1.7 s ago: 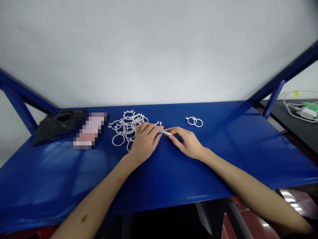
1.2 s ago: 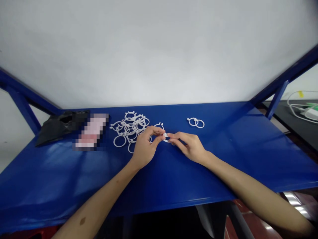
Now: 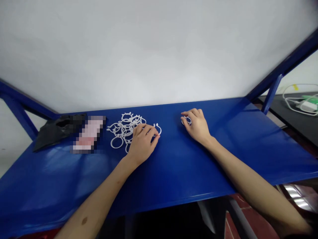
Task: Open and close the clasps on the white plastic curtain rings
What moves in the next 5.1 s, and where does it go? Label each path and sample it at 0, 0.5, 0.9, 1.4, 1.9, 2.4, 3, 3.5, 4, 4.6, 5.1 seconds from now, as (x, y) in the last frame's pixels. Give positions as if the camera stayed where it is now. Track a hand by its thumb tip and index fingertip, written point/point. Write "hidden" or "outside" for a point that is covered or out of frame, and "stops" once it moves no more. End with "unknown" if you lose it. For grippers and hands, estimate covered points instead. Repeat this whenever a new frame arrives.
white plastic curtain ring: (157, 129) (164, 132) (162, 139) (162, 141) (188, 117) (186, 117) (183, 118) stops
white plastic curtain ring: hidden hidden hidden hidden hidden (149, 132) (161, 132) (163, 132) (162, 136) (164, 140) (164, 136)
left hand: (158, 135)/(158, 136) (164, 139)/(164, 139) (160, 135)/(162, 137) (160, 137)/(163, 139) (153, 136)/(150, 137) (151, 136)/(153, 135) (162, 139)/(163, 141) (162, 141)/(168, 140) (160, 134)/(160, 134) (160, 136)/(161, 141) (161, 137)/(163, 136)
right hand: (183, 117)/(181, 115) (170, 135)/(168, 128) (169, 138)/(164, 136) (169, 144)/(163, 145) (190, 114)/(187, 112) (179, 123)/(175, 119) (165, 140)/(162, 135) (166, 135)/(167, 132) (168, 136)/(165, 133) (170, 142)/(162, 141) (170, 137)/(163, 133)

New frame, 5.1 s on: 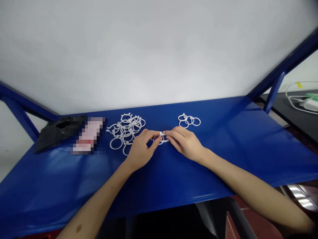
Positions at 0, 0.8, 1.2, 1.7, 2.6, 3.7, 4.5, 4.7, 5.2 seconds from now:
white plastic curtain ring: (163, 137) (192, 116) (191, 115) (191, 115) (191, 115) hidden hidden hidden hidden
white plastic curtain ring: (158, 140) (160, 138) (162, 136) (163, 139) (165, 142) (187, 116) stops
white plastic curtain ring: hidden hidden hidden hidden hidden (150, 147) (160, 151) (160, 151) (164, 149)
left hand: (160, 138)/(161, 137) (161, 143)/(161, 144) (163, 142)/(163, 143) (166, 143)/(163, 143) (160, 140)/(162, 139) (152, 138)/(151, 140) (151, 135)/(151, 135) (151, 135)/(152, 133) (157, 140)/(158, 139)
right hand: (168, 138)/(162, 134) (192, 111)/(190, 109) (175, 125)/(172, 121) (166, 138)/(160, 131) (169, 139)/(165, 141) (172, 130)/(168, 126) (163, 145)/(163, 144) (161, 146)/(162, 142) (165, 143)/(166, 145)

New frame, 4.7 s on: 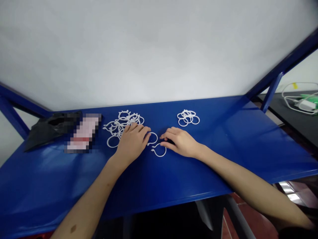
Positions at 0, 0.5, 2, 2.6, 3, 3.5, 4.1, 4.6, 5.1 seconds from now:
white plastic curtain ring: (160, 150) (163, 148) (180, 124) (194, 122) (195, 123) (195, 123) (195, 123) (195, 123) hidden
white plastic curtain ring: (152, 139) (152, 139) (152, 139) (150, 137) (155, 142) (166, 137) (163, 138) (162, 142) (181, 123)
left hand: (150, 133)/(151, 131) (156, 139)/(157, 138) (154, 134)/(157, 130) (149, 137)/(154, 134) (152, 135)/(153, 137) (163, 142)/(161, 137) (157, 132)/(158, 134) (159, 136)/(160, 136) (149, 129)/(147, 121)
right hand: (161, 144)/(161, 141) (164, 142)/(165, 143) (180, 128)/(178, 130) (196, 127)/(194, 122) (171, 137)/(170, 132) (168, 134)/(165, 126) (165, 140)/(167, 132) (165, 145)/(164, 145) (182, 120)/(179, 119)

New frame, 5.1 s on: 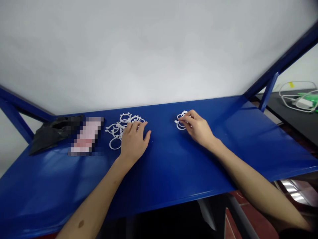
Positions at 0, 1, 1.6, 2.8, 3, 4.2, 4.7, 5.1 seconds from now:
white plastic curtain ring: (181, 124) hidden (184, 130) (184, 130) (184, 130) (184, 130) hidden hidden
white plastic curtain ring: hidden (141, 125) (162, 136) (163, 142) (162, 142) (192, 119) hidden hidden
white plastic curtain ring: hidden hidden hidden hidden hidden (153, 137) (161, 143) (164, 136)
left hand: (149, 130)/(147, 123) (144, 129)/(145, 129) (161, 143)/(164, 144) (161, 138)/(160, 141) (157, 137)/(160, 141) (150, 134)/(150, 134) (159, 137)/(160, 137) (160, 135)/(160, 137)
right hand: (181, 121)/(178, 120) (176, 129)/(173, 128) (167, 140)/(165, 134) (167, 139)/(164, 141) (167, 142)/(163, 142) (191, 117)/(192, 119) (169, 140)/(169, 135) (169, 135)/(165, 130)

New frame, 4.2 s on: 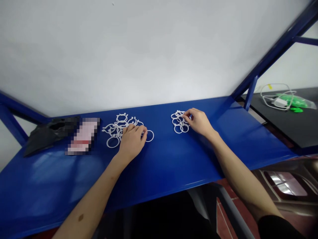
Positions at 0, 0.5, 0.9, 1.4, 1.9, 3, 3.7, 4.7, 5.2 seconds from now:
white plastic curtain ring: (149, 135) (156, 140) (159, 134) (157, 138) (158, 136) hidden hidden hidden hidden
white plastic curtain ring: (139, 125) (139, 125) (139, 125) (139, 125) (139, 125) (157, 130) (157, 135) (159, 138) (158, 139)
left hand: (146, 132)/(146, 133) (155, 134)/(155, 135) (155, 133)/(155, 135) (153, 135)/(157, 137) (155, 135)/(157, 134) (156, 137)/(157, 137) (153, 133)/(153, 134) (154, 135)/(155, 137) (156, 137)/(158, 138)
right hand: (183, 116)/(184, 118) (163, 137)/(163, 132) (163, 132)/(160, 128) (161, 136)/(160, 140) (161, 136)/(158, 137) (162, 134)/(162, 128) (161, 137)/(159, 133) (163, 137)/(159, 139) (162, 140)/(161, 142)

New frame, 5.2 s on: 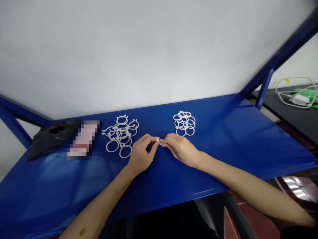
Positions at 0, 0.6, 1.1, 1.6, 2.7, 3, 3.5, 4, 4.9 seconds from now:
white plastic curtain ring: (160, 142) (185, 116) (193, 121) hidden hidden hidden hidden hidden hidden
white plastic curtain ring: hidden hidden (134, 133) (141, 132) (158, 142) (160, 142) (196, 118) (197, 125) (199, 133)
white plastic curtain ring: (134, 125) (134, 125) (134, 125) (134, 125) (134, 125) (134, 125) (134, 125) (144, 132) (155, 136)
left hand: (158, 141)/(159, 141) (141, 130)/(140, 122) (135, 128)/(138, 126) (140, 129)/(142, 128) (154, 140)/(157, 143) (156, 140)/(158, 143) (144, 132)/(143, 129) (147, 135)/(149, 131) (158, 143)/(159, 147)
right hand: (164, 144)/(163, 147) (185, 114)/(183, 114) (196, 116)/(195, 117) (192, 111)/(191, 108) (164, 143)/(160, 143) (164, 142)/(162, 143) (197, 115)/(195, 116) (197, 121)/(195, 121) (161, 141)/(160, 138)

